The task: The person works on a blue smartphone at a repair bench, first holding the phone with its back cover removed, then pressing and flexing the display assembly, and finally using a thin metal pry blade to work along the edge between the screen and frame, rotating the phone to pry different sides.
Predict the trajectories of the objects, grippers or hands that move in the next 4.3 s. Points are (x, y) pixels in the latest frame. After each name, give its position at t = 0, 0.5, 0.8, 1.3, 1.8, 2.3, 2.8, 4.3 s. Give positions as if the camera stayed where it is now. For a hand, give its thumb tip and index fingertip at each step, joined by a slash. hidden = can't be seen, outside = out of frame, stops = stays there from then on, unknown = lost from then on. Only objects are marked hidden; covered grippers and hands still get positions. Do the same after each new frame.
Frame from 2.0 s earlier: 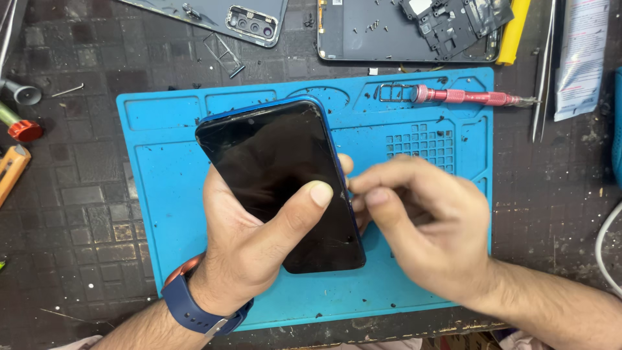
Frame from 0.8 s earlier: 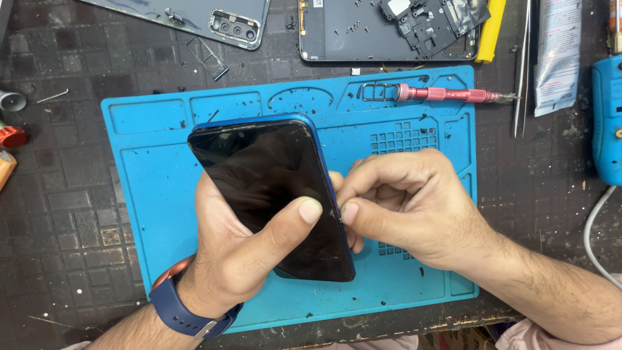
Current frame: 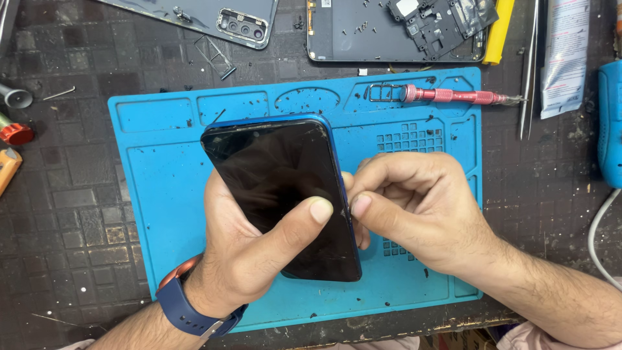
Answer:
blue smartphone: (287, 197) (287, 199) (289, 201) (294, 201) (289, 200) (291, 203) (286, 194) (261, 189)
left hand: (320, 205)/(331, 172) (325, 206)/(333, 173) (323, 206)/(332, 178) (324, 210)/(336, 187) (323, 205)/(335, 173) (324, 208)/(331, 175) (316, 201)/(323, 163) (283, 193)/(287, 148)
right hand: (359, 202)/(355, 211) (356, 207)/(355, 213) (357, 208)/(355, 212) (361, 206)/(360, 213) (360, 207)/(357, 214) (359, 211)/(359, 217) (360, 226)/(352, 217) (360, 249)/(335, 222)

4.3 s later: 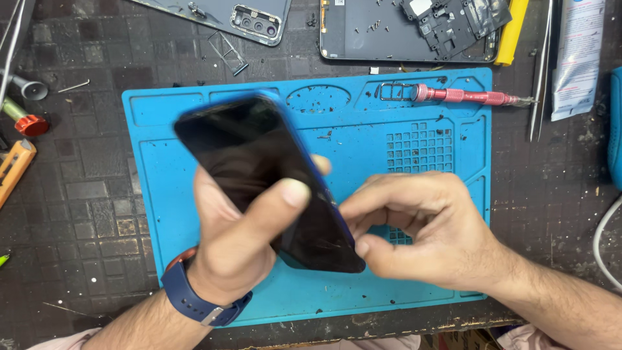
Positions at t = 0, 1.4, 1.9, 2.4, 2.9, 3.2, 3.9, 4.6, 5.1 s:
blue smartphone: (270, 185) (270, 164) (316, 196) (319, 214) (323, 210) (323, 212) (317, 214) (307, 206) (307, 207)
left hand: (293, 188)/(297, 145) (272, 172)/(254, 122) (278, 197)/(229, 112) (347, 212)/(310, 128) (359, 214)/(311, 126) (359, 217)/(309, 128) (356, 220)/(298, 139) (341, 204)/(283, 133) (341, 206)/(285, 126)
right hand: (366, 247)/(342, 219) (361, 253)/(350, 211) (403, 222)/(405, 205) (418, 203)/(388, 182) (386, 208)/(380, 200) (385, 205)/(381, 201) (379, 220)/(391, 212) (372, 233)/(369, 216) (374, 236)/(364, 212)

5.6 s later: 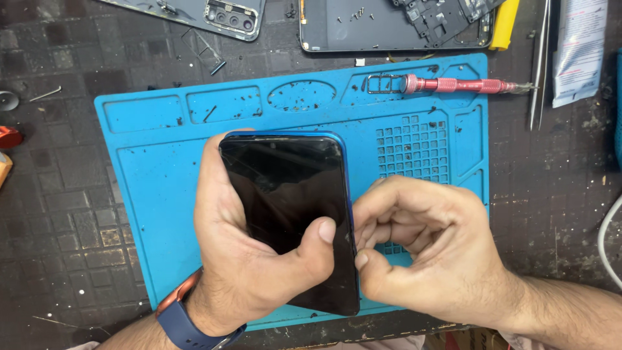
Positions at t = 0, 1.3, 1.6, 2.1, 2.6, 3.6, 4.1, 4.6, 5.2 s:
blue smartphone: (294, 223) (293, 224) (292, 225) (292, 222) (313, 200) (365, 195) (365, 190) (350, 210) (337, 224)
metal tweezers: (541, 56) (541, 56) (541, 56) (541, 56) (541, 56) (541, 56) (541, 56) (541, 56) (541, 39)
glue tube: (580, 41) (580, 41) (580, 41) (580, 41) (580, 41) (580, 41) (580, 41) (580, 41) (579, 9)
left hand: (326, 224)/(274, 130) (311, 220)/(275, 134) (312, 218)/(277, 136) (311, 223)/(277, 142) (336, 229)/(292, 157) (345, 219)/(344, 192) (334, 207)/(323, 216) (301, 220)/(286, 232) (300, 231)/(291, 230)
right hand: (365, 260)/(354, 231) (361, 271)/(350, 240) (360, 270)/(349, 240) (363, 261)/(352, 232) (400, 248)/(381, 209) (413, 190)/(403, 151) (405, 188)/(401, 147) (555, 84)/(559, 70) (525, 78)/(558, 57)

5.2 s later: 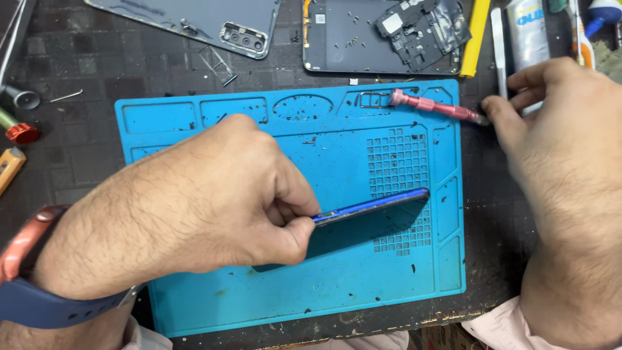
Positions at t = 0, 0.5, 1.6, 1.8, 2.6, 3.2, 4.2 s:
blue smartphone: (330, 226) (344, 223) (364, 243) (366, 240) (358, 224) stops
metal tweezers: (502, 68) (537, 89) (453, 283) (452, 282) (450, 271) (459, 271) (460, 265)
glue tube: (530, 47) (538, 45) (535, 59) stops
left hand: (296, 231)/(287, 231) (306, 235)/(288, 243) (332, 261)/(307, 268) (336, 259)/(312, 263) (336, 238)/(304, 243) (341, 235)/(314, 239) (334, 239)/(311, 249)
right hand: (492, 102)/(518, 85) (538, 92)/(550, 84) (431, 265)/(487, 262) (430, 263)/(488, 257) (410, 247)/(477, 246) (422, 253)/(483, 254) (432, 243)/(467, 248)

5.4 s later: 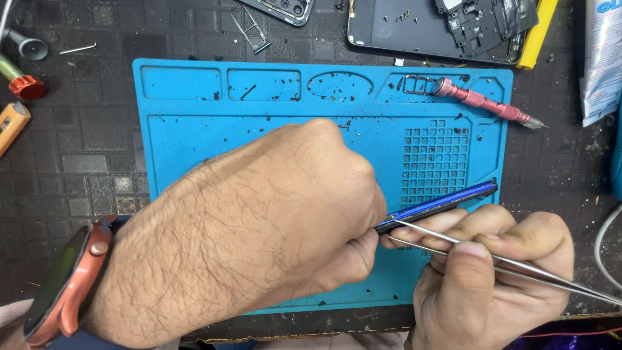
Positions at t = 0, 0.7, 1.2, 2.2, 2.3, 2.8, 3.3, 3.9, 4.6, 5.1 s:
metal tweezers: (507, 266) (508, 269) (507, 274) (511, 278) (513, 278) (510, 281) (510, 270) (522, 223) (517, 220) (516, 232)
left hand: (363, 239)/(335, 238) (360, 244)/(336, 242) (359, 238)/(337, 235) (362, 246)/(343, 241) (361, 247)/(341, 243) (362, 246)/(337, 242) (361, 238)/(336, 233) (344, 218)/(324, 231) (352, 227)/(339, 233) (348, 230)/(336, 235)
right hand: (466, 239)/(485, 251) (457, 251)/(479, 258) (466, 244)/(485, 246) (463, 254)/(488, 262) (465, 252)/(485, 263) (457, 257)/(481, 267) (467, 248)/(488, 247) (457, 214)/(508, 204) (440, 217)/(489, 188) (432, 219)/(477, 197)

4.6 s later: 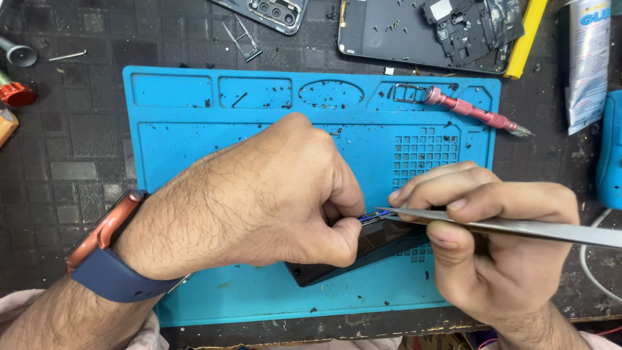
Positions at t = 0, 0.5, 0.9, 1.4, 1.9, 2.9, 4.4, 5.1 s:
blue smartphone: (374, 235) (374, 235) (376, 240) (373, 237) (376, 245) (381, 250) stops
metal tweezers: (505, 227) (504, 238) (505, 238) (504, 242) (505, 225) (507, 210) (506, 217) (500, 210)
left hand: (344, 233)/(332, 239) (341, 236)/(329, 241) (343, 238)/(340, 240) (339, 235)/(344, 234) (337, 240)/(345, 236) (346, 237)/(349, 233) (344, 241)/(347, 237) (347, 242)/(346, 239)
right hand: (431, 224)/(478, 194) (423, 225)/(467, 204) (432, 225)/(476, 207) (420, 230)/(471, 204) (418, 215)/(471, 201) (407, 218)/(442, 202) (412, 219)/(446, 203) (412, 216)/(440, 205)

